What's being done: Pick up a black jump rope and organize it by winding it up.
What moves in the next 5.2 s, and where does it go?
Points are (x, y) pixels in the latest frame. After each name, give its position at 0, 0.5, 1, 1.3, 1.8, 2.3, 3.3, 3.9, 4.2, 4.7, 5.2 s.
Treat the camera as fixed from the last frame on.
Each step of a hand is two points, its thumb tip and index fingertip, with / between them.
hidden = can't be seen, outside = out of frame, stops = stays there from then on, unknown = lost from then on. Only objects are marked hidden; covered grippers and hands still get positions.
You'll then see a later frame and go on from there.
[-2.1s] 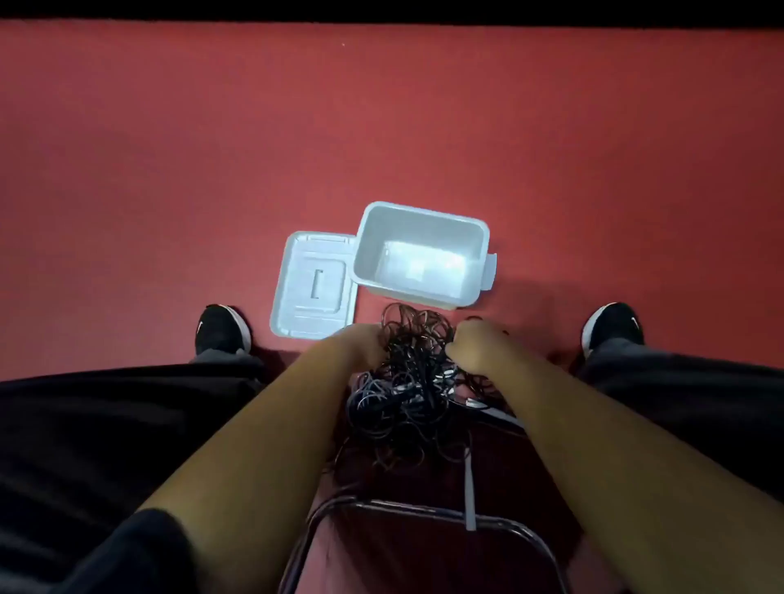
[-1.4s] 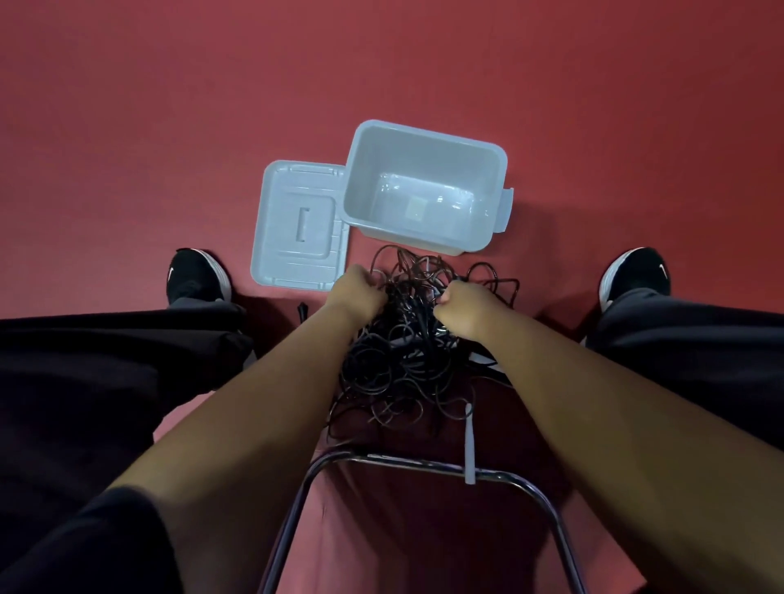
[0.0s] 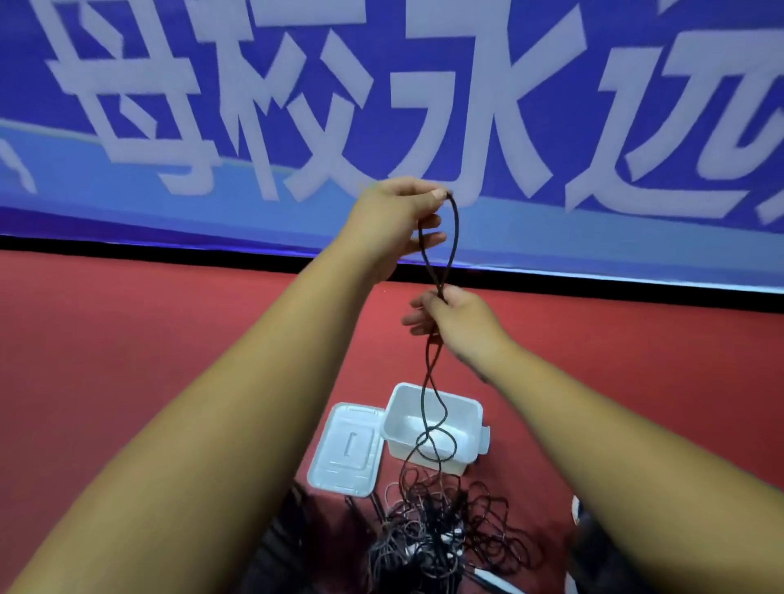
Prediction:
black jump rope: (434, 337) (450, 274) (479, 278) (456, 292) (453, 330) (455, 344) (462, 354) (454, 365) (454, 362) (454, 362) (475, 352)
left hand: (440, 198)/(445, 202) (411, 162)/(438, 205) (494, 276)/(508, 281) (479, 255)/(493, 269) (427, 240)/(438, 233) (402, 265)/(413, 282) (462, 361)/(458, 368) (437, 323)/(439, 326) (421, 318)/(422, 318) (408, 294)/(410, 303) (457, 404)/(475, 393)
right hand: (427, 300)/(415, 308) (498, 99)/(472, 120) (591, 53)/(563, 43) (571, 165)/(534, 203) (457, 323)/(423, 357) (459, 338)/(445, 346) (518, 317)/(498, 320) (434, 387)/(439, 382) (460, 374)/(447, 372) (458, 373)/(444, 375) (483, 328)/(475, 325)

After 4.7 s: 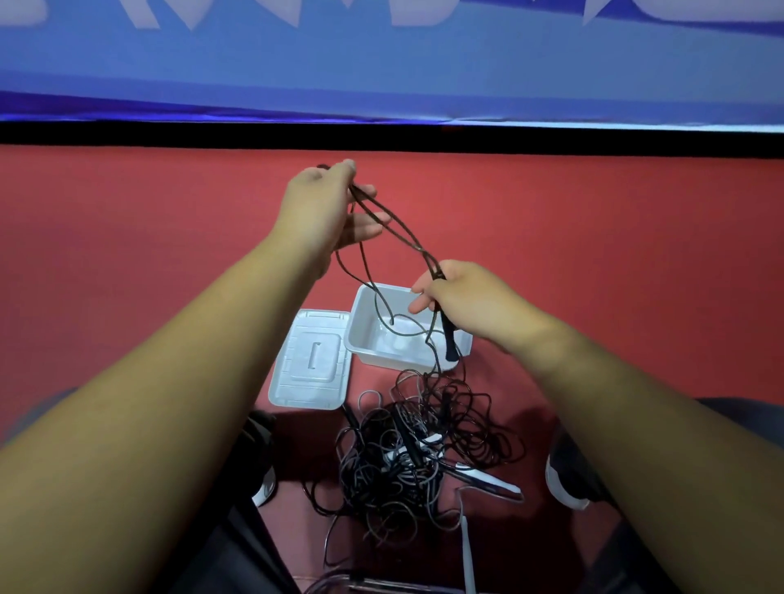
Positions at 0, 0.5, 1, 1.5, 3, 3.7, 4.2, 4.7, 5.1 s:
black jump rope: (429, 269) (460, 252) (496, 278) (440, 289) (425, 298) (456, 279) (489, 301) (482, 327) (482, 324)
left hand: (349, 163)/(354, 180) (433, 326)/(459, 309) (428, 231)/(436, 245) (395, 182)/(398, 180) (358, 227)/(377, 221) (447, 300)/(440, 281) (408, 323)/(403, 336) (404, 378)/(423, 360) (405, 392)/(408, 389)
right hand: (434, 285)/(415, 288) (473, 214)/(459, 210) (500, 233)/(481, 259) (418, 288)/(415, 284) (425, 275)/(412, 283) (466, 221)/(441, 246) (486, 264)/(479, 281) (482, 308)/(478, 311) (485, 296)/(478, 300)

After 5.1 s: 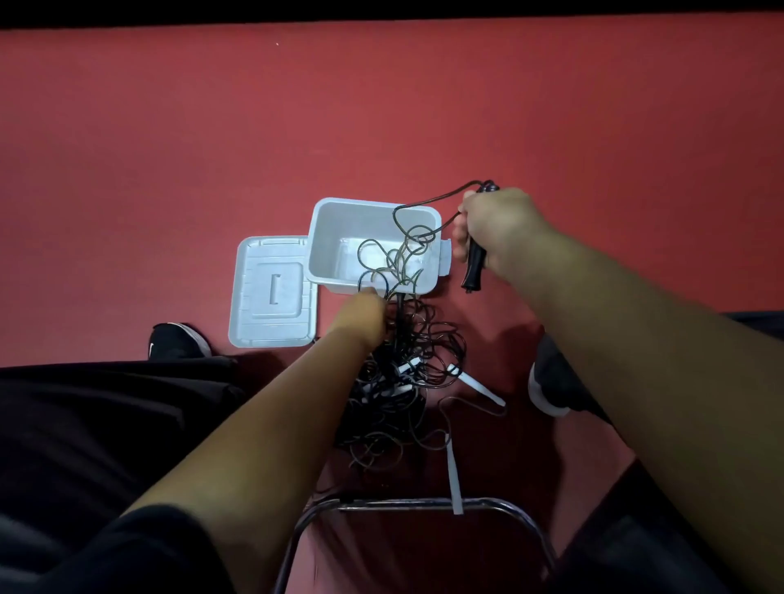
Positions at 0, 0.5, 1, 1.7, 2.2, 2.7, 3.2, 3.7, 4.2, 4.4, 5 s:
black jump rope: (463, 239) (462, 248) (464, 251) (464, 250) (464, 247) (473, 241) (458, 232) (446, 172) (474, 143) (447, 156) (415, 180)
left hand: (378, 324)/(382, 319) (380, 337)/(398, 313) (422, 301)/(420, 295) (384, 369)/(406, 356) (381, 323)/(376, 317) (408, 308)/(412, 304) (389, 235)/(390, 228) (278, 79)/(297, 58) (223, 118)/(188, 88) (304, 133)/(293, 49) (366, 129)/(380, 115)
right hand: (467, 204)/(458, 209) (465, 217)/(455, 221) (462, 218)/(453, 222) (469, 215)/(458, 217) (469, 203)/(459, 211) (478, 189)/(466, 202) (459, 186)/(452, 192) (474, 101)/(459, 114) (489, 13)/(467, 32) (421, 43)/(399, 83) (344, 177)/(380, 172)

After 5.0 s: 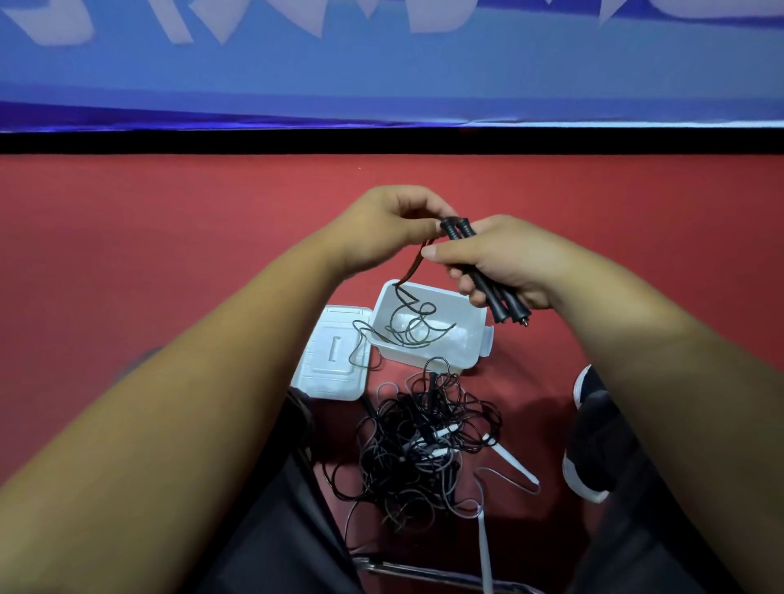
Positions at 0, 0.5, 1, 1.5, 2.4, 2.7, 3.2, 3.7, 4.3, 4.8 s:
black jump rope: (466, 263) (445, 216) (447, 211) (445, 213) (445, 214) (439, 211) (440, 195) (492, 158) (513, 159) (512, 149)
left hand: (437, 233)/(446, 225) (413, 192)/(412, 193) (420, 190)/(420, 193) (412, 188)/(418, 192) (436, 187)/(436, 185) (430, 175)/(428, 178) (388, 130)/(406, 157) (441, 243)/(453, 265) (450, 220)/(448, 230) (457, 203)/(461, 223)
right hand: (423, 259)/(444, 257) (457, 243)/(464, 245) (447, 227)/(467, 242) (436, 226)/(455, 241) (414, 239)/(435, 222) (422, 224)/(423, 227) (412, 209)/(414, 222) (468, 147)/(455, 162) (492, 145)/(482, 157) (497, 124)/(481, 152)

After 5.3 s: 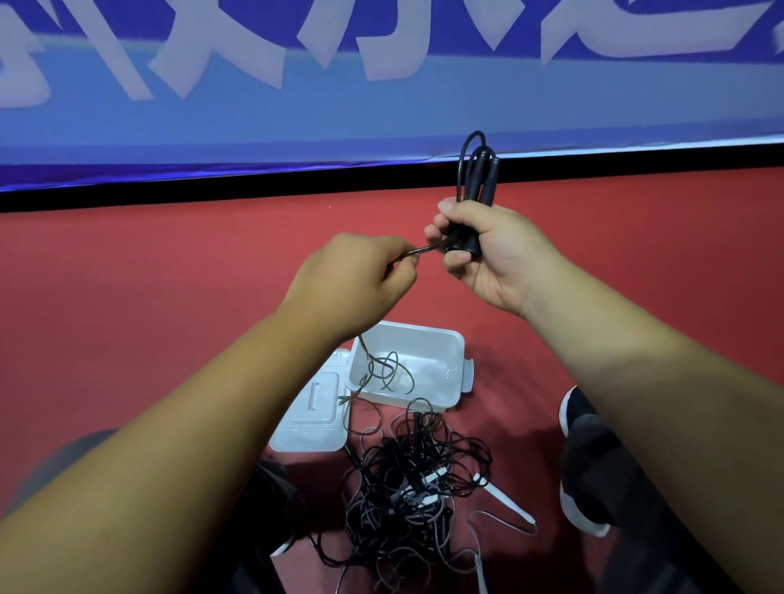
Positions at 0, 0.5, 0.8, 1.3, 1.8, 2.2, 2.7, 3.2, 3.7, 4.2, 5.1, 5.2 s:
black jump rope: (470, 202) (493, 199) (491, 191) (461, 206) (388, 296) (383, 318) (402, 257) (392, 273) (398, 281) (403, 268) stops
left hand: (410, 257)/(400, 269) (435, 253)/(433, 262) (424, 261)/(432, 262) (379, 303)/(388, 293) (368, 274)/(374, 267) (381, 287)/(391, 283) (380, 295)/(370, 290) (383, 233)/(390, 232) (381, 245)/(387, 261) (380, 226)/(380, 250) stops
right hand: (440, 208)/(444, 209) (462, 194)/(462, 194) (449, 193)/(453, 192) (435, 224)/(429, 213) (395, 352)/(378, 342) (398, 359)/(407, 358) (403, 288)/(410, 286) (387, 302)/(392, 299) (383, 310)/(398, 310) (390, 305)/(396, 286) (395, 298)/(384, 292) (394, 299)/(386, 296)

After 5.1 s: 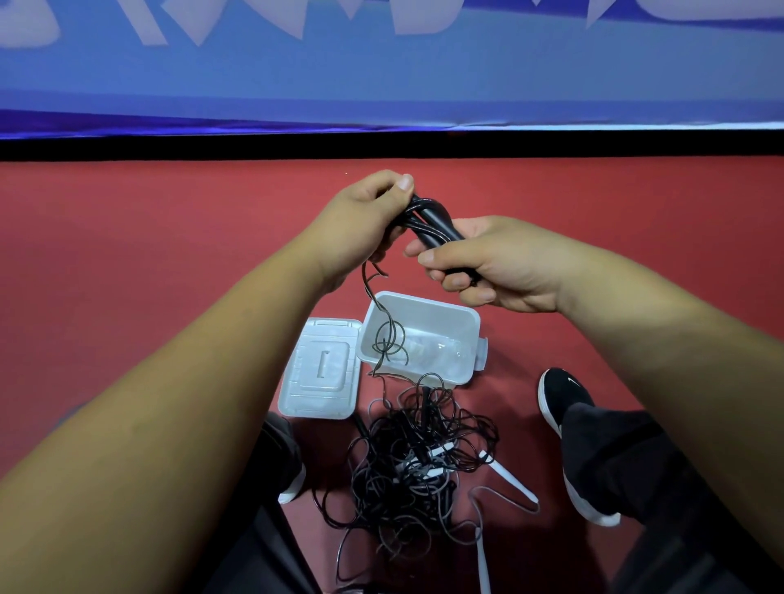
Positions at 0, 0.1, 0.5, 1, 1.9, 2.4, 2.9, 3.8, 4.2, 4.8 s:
black jump rope: (434, 230) (434, 232) (433, 225) (439, 223) (446, 218) (442, 219) (442, 215) (428, 217) (411, 234) (417, 292)
left hand: (410, 181)/(411, 207) (410, 186)/(411, 212) (410, 187)/(405, 227) (419, 243)/(433, 260) (423, 263)/(422, 285) (402, 272)/(411, 285) (396, 269)/(394, 286) (395, 276)/(396, 289) (392, 249)/(399, 257) (400, 264)/(413, 251)
right hand: (424, 265)/(412, 259) (423, 267)/(413, 264) (423, 256)/(424, 254) (444, 254)/(439, 257) (447, 220)/(443, 235) (440, 217)/(448, 232) (437, 207)/(444, 219) (424, 224)/(418, 220) (417, 270)/(429, 265) (431, 323)/(436, 310)

